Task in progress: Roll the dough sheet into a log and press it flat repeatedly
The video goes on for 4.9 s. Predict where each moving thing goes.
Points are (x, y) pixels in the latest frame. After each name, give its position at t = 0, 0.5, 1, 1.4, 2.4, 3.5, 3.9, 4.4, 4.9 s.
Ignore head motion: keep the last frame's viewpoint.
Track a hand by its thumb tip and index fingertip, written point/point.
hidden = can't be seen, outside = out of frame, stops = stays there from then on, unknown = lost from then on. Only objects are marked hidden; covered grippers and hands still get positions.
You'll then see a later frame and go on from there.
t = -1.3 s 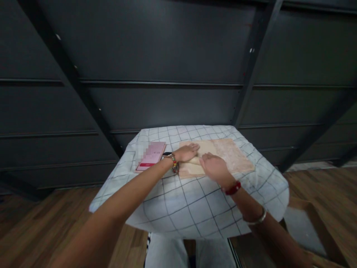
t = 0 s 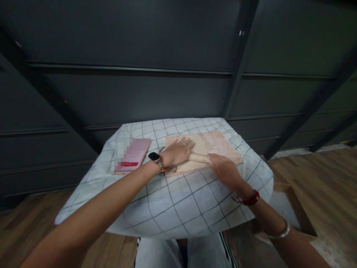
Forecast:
wooden rolling pin: (199, 158) (200, 161) (200, 163) (200, 166) (201, 170) (188, 154) (186, 147) (186, 141) (188, 156)
left hand: (192, 149)/(195, 143) (194, 156)/(197, 149) (195, 157)/(196, 151) (195, 159)/(197, 155) (201, 168)/(201, 158) (185, 153)/(184, 148) (182, 138)/(180, 138) (181, 128)/(180, 130) (185, 161)/(185, 154)
right hand: (211, 162)/(207, 158) (210, 158)/(207, 157) (209, 162)/(206, 156) (208, 164)/(207, 161) (210, 172)/(211, 166) (192, 155)/(192, 150) (191, 143)/(190, 140) (189, 136)/(189, 131) (195, 160)/(194, 154)

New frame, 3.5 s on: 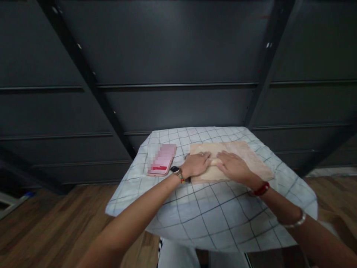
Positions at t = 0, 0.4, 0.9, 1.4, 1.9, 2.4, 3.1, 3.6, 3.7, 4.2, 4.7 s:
wooden rolling pin: (213, 162) (210, 155) (209, 149) (214, 164) (210, 152) (211, 145) (213, 153) (212, 149) (216, 151) stops
left hand: (210, 161)/(209, 156) (207, 146)/(204, 145) (205, 135)/(203, 137) (211, 169)/(210, 162) (206, 141)/(203, 144) (206, 132)/(204, 136) (214, 156)/(211, 148) unknown
right hand: (217, 163)/(216, 158) (215, 151)/(214, 147) (212, 144)/(212, 139) (221, 169)/(219, 162) (214, 147)/(215, 145) unknown

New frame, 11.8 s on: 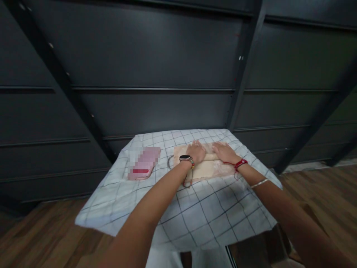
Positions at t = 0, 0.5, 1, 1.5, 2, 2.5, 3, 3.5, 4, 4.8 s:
wooden rolling pin: (209, 156) (196, 159) (189, 167) (191, 173) (191, 175) (195, 169) (195, 172) (193, 173) (192, 180) (193, 157)
left hand: (204, 150)/(202, 146) (190, 154)/(191, 151) (183, 160)/(186, 156) (184, 165)/(186, 159) (185, 170)/(185, 162) (185, 165)/(186, 160) (188, 164)/(188, 159) (189, 172)/(189, 163) (191, 184)/(193, 168) unknown
right hand: (214, 150)/(211, 147) (201, 165)/(198, 159) (197, 167)/(195, 162) (200, 173)/(195, 167) (202, 178)/(195, 171) (208, 171)/(203, 167) (212, 172)/(204, 167) (214, 180)/(206, 174) (213, 181)/(207, 182) (195, 150)/(195, 152)

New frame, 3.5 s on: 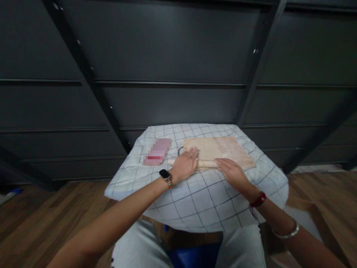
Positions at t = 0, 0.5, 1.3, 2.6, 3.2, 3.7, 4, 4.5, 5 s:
wooden rolling pin: (201, 163) (200, 169) (201, 149) (200, 148) (201, 151) (198, 141) (198, 143) (201, 155) (189, 148)
left hand: (198, 161)/(198, 154) (199, 172)/(201, 159) unknown
right hand: (221, 170)/(213, 164) (220, 171)/(214, 172) (203, 143)/(203, 145) (203, 143)/(202, 146) (205, 152)/(204, 147) (204, 133)/(206, 135) (204, 136)/(205, 138) (212, 156)/(205, 153) (191, 138)/(191, 139)

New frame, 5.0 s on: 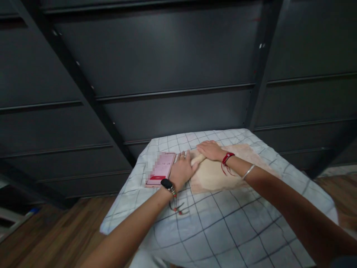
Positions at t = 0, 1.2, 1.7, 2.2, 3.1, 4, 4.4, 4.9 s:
wooden rolling pin: (197, 160) (196, 168) (193, 167) (199, 166) (204, 165) (193, 168) (195, 163) (193, 156)
left hand: (197, 162)/(189, 152) (196, 175)/(192, 168) (195, 176)/(190, 170) (195, 183)/(196, 167) (206, 183)/(205, 168) (191, 176)/(188, 168) (191, 165)/(188, 164) (186, 155)/(185, 157)
right hand: (198, 149)/(197, 150) (191, 156)/(189, 156) (186, 160)/(184, 154) (195, 159)/(192, 156) (204, 159)/(198, 155) (189, 156)/(187, 153) (199, 159)/(196, 156) (191, 147)/(190, 147)

